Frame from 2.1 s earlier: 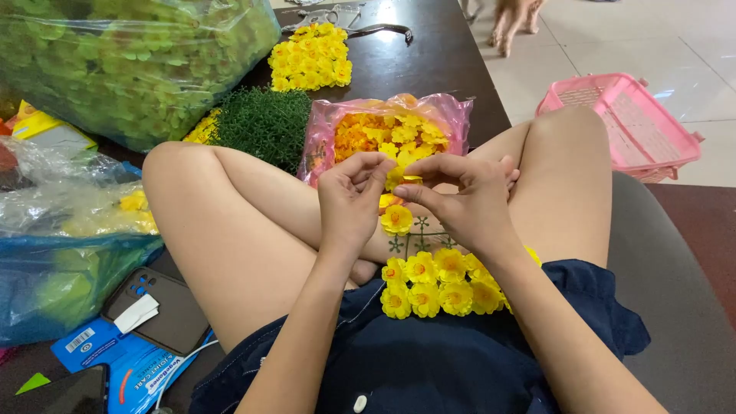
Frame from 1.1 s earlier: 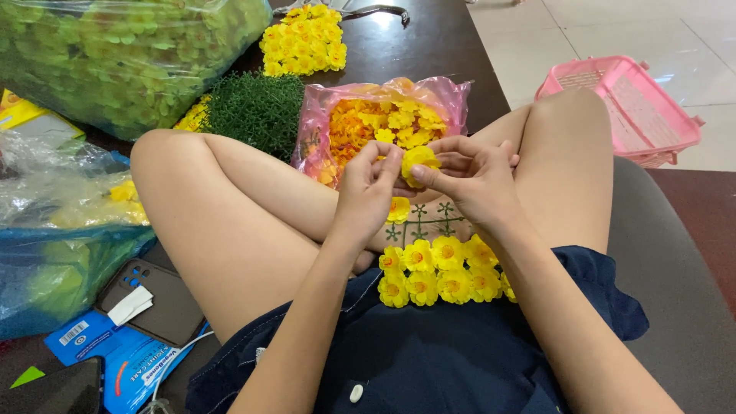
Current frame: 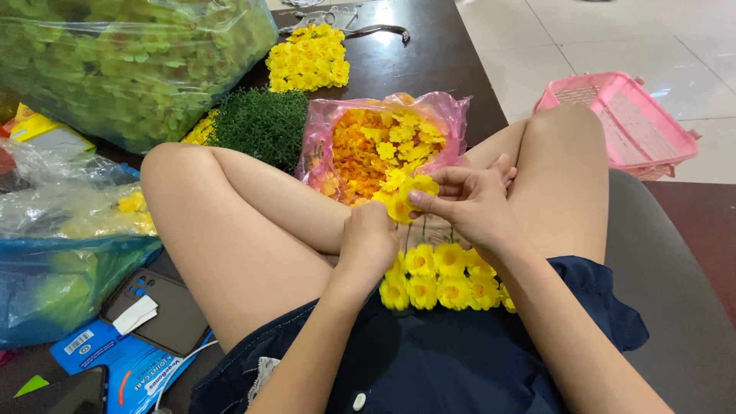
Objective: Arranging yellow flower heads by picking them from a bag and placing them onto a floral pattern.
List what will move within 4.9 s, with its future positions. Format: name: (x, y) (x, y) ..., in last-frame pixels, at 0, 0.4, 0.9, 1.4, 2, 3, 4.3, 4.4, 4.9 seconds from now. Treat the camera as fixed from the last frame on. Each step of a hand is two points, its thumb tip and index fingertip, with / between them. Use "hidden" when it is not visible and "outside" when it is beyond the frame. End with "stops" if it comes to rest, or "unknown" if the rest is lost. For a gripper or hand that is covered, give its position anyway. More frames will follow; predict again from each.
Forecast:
green plastic stem frame with yellow flowers: (439, 267) (443, 251) (442, 247) (440, 241) (442, 243) (441, 246) (437, 252) stops
yellow flower head: (421, 191) (409, 190) (410, 191) (409, 191) (407, 193) (410, 199) (398, 212) stops
left hand: (394, 231)/(387, 230) (394, 196)/(393, 182) (401, 188)/(400, 176) (401, 193)/(402, 177) (397, 196)/(399, 183) (403, 191)/(407, 189) (312, 177)/(326, 207) (315, 175)/(327, 208) (321, 178)/(330, 208)
right hand: (404, 199)/(411, 180) (401, 200)/(407, 182) (410, 192)/(422, 187) (412, 188)/(422, 186) (408, 193)/(420, 189) (409, 194)/(424, 187) (366, 163)/(368, 155) (365, 163)/(366, 154) (374, 148)/(371, 140)

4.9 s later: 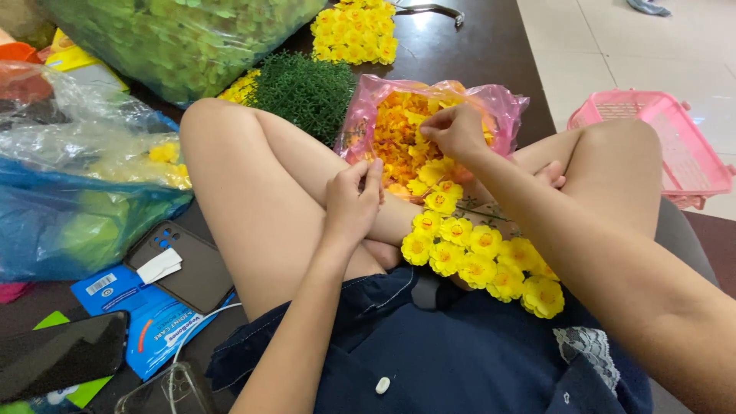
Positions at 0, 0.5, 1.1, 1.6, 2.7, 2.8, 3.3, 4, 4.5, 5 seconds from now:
layered yellow flower head: hidden hidden hidden hidden hidden hidden hidden (552, 161) (542, 163) (533, 165)
left hand: (378, 157)/(381, 189) (381, 157)/(382, 190) (419, 128)/(413, 140) (425, 118)/(418, 119) (464, 149)/(459, 141) (465, 149)/(462, 142) (479, 151)/(485, 147) (414, 164)/(414, 163) (440, 164)/(443, 165) (431, 136)/(426, 123)
right hand: (424, 133)/(422, 125) (409, 168)/(413, 162) (482, 154)/(489, 139) (508, 150)/(512, 136) (480, 164)/(489, 148) (477, 167)/(489, 151) (482, 163)/(494, 151) (534, 151)/(519, 142) (529, 152)/(511, 150) (518, 156)/(501, 151)

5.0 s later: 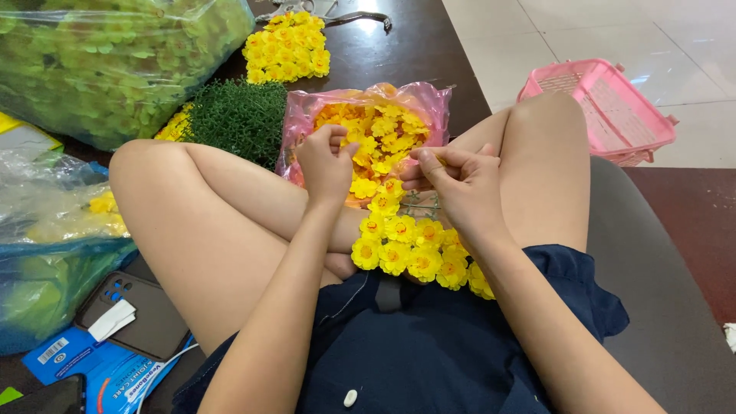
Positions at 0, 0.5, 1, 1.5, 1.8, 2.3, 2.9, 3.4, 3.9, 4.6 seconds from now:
left hand: (356, 143)/(347, 131) (366, 146)/(365, 143) (399, 172)/(394, 158) (393, 183)/(393, 165) (393, 181)/(394, 163) (392, 191)/(401, 184) (402, 161)/(401, 178) (398, 164)/(400, 177) (400, 163)/(399, 179) (401, 169)/(394, 181)
right hand: (422, 151)/(408, 149) (410, 154)/(406, 145) (408, 168)/(415, 149) (406, 179)/(424, 163) (408, 174)/(427, 162) (412, 173)/(419, 156) (404, 167)/(408, 148) (403, 168)/(410, 148) (398, 167)/(405, 146) (410, 172)/(406, 149)

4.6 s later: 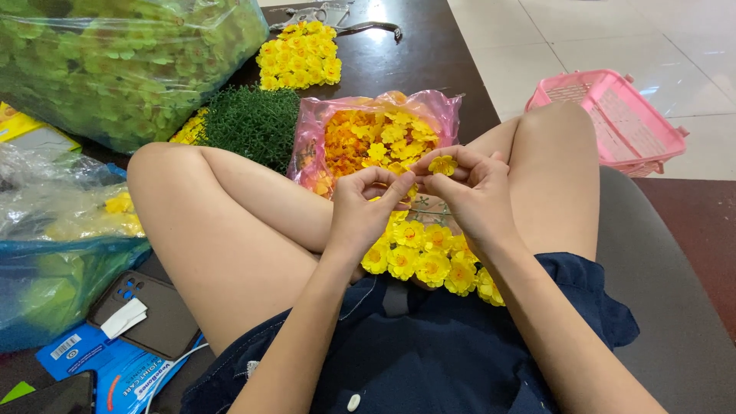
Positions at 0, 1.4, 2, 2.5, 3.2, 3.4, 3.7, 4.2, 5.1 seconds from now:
layered yellow flower head: (443, 166) (437, 171) (439, 173) (446, 178) (447, 182) (448, 180) (469, 174) (534, 165) hidden
stack of yellow petals: (411, 189) hidden (404, 185) (413, 188) (415, 205) (418, 205) (435, 192) (500, 187) (500, 187)
single yellow petal layer: hidden hidden hidden hidden hidden hidden (419, 196) (406, 190) (402, 177)
left hand: (415, 175)/(407, 186) (407, 177)/(401, 183) (405, 185)/(404, 190) (407, 192)/(407, 199) (416, 206)/(419, 198) (420, 198)/(420, 198) (420, 185)/(422, 192) (396, 181)/(395, 172) (395, 166)/(393, 159)
right hand: (424, 179)/(420, 156) (415, 184)/(418, 163) (411, 186)/(419, 169) (417, 186)/(427, 170) (421, 195)/(431, 184) (417, 191)/(428, 179) (439, 182)/(452, 167) (506, 165)/(521, 158) (407, 186)/(407, 174)

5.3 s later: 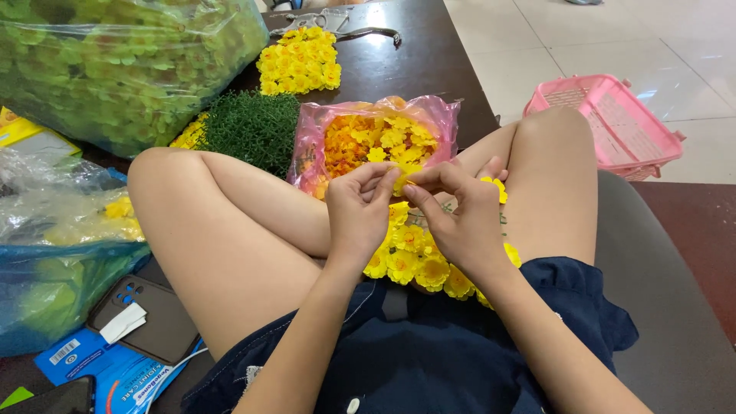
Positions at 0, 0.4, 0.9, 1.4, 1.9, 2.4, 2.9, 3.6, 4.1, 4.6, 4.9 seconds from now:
layered yellow flower head: hidden hidden (422, 172) (537, 157) (501, 155) (465, 163) (458, 167) (462, 171) (469, 171) stops
stack of yellow petals: (497, 190) (497, 190) (497, 190) (505, 190) (464, 158) (435, 165) (428, 169) (430, 173) stops
left hand: (396, 170)/(397, 161) (398, 171)/(403, 164) (393, 171)/(395, 158) (487, 198)/(505, 181) (443, 166)/(447, 167) (422, 151)/(431, 177) (418, 158)/(424, 181) (427, 165)/(430, 184) (419, 162)/(430, 187) (431, 164)/(437, 186) (434, 167)/(439, 187)
right hand: (404, 186)/(404, 176) (409, 180)/(406, 174) (406, 179)/(421, 160) (529, 149)/(535, 143) (494, 148)/(494, 145) (431, 174)/(460, 142) (428, 183)/(457, 146) (430, 186)/(456, 153) (432, 183)/(459, 154) stops

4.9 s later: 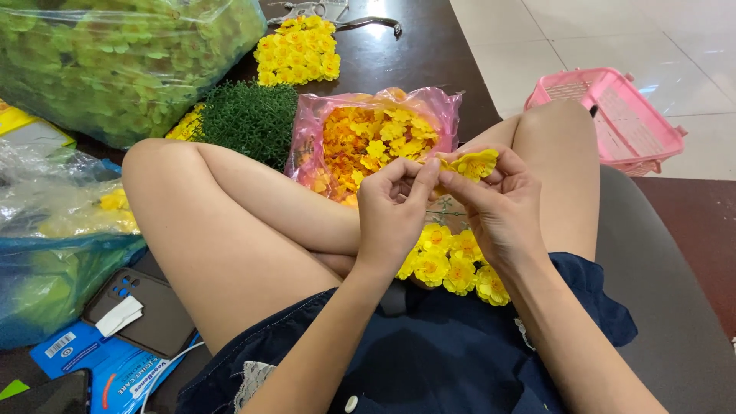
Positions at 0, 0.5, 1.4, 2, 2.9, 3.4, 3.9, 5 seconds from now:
layered yellow flower head: (475, 164) (475, 162) (475, 163) (471, 166) (465, 172) (486, 165) (512, 161) (446, 178)
stack of yellow petals: (444, 168) (443, 166) (439, 174) (440, 175) (429, 169) (447, 184) (475, 181) (528, 187)
single yellow petal layer: hidden hidden hidden hidden hidden hidden (457, 194) (430, 172)
left hand: (439, 160)/(444, 181) (445, 157)/(443, 180) (437, 162)/(440, 181) (440, 161)/(440, 184) (431, 173)/(436, 181) (436, 193)/(441, 195) (446, 203)/(447, 211) (420, 178)/(421, 169)
right hand: (440, 173)/(464, 148) (442, 173)/(463, 146) (442, 172)/(465, 146) (434, 172)/(462, 148) (426, 175)/(452, 152) (447, 172)/(478, 156) (483, 161)/(510, 142) (430, 190)/(445, 164)

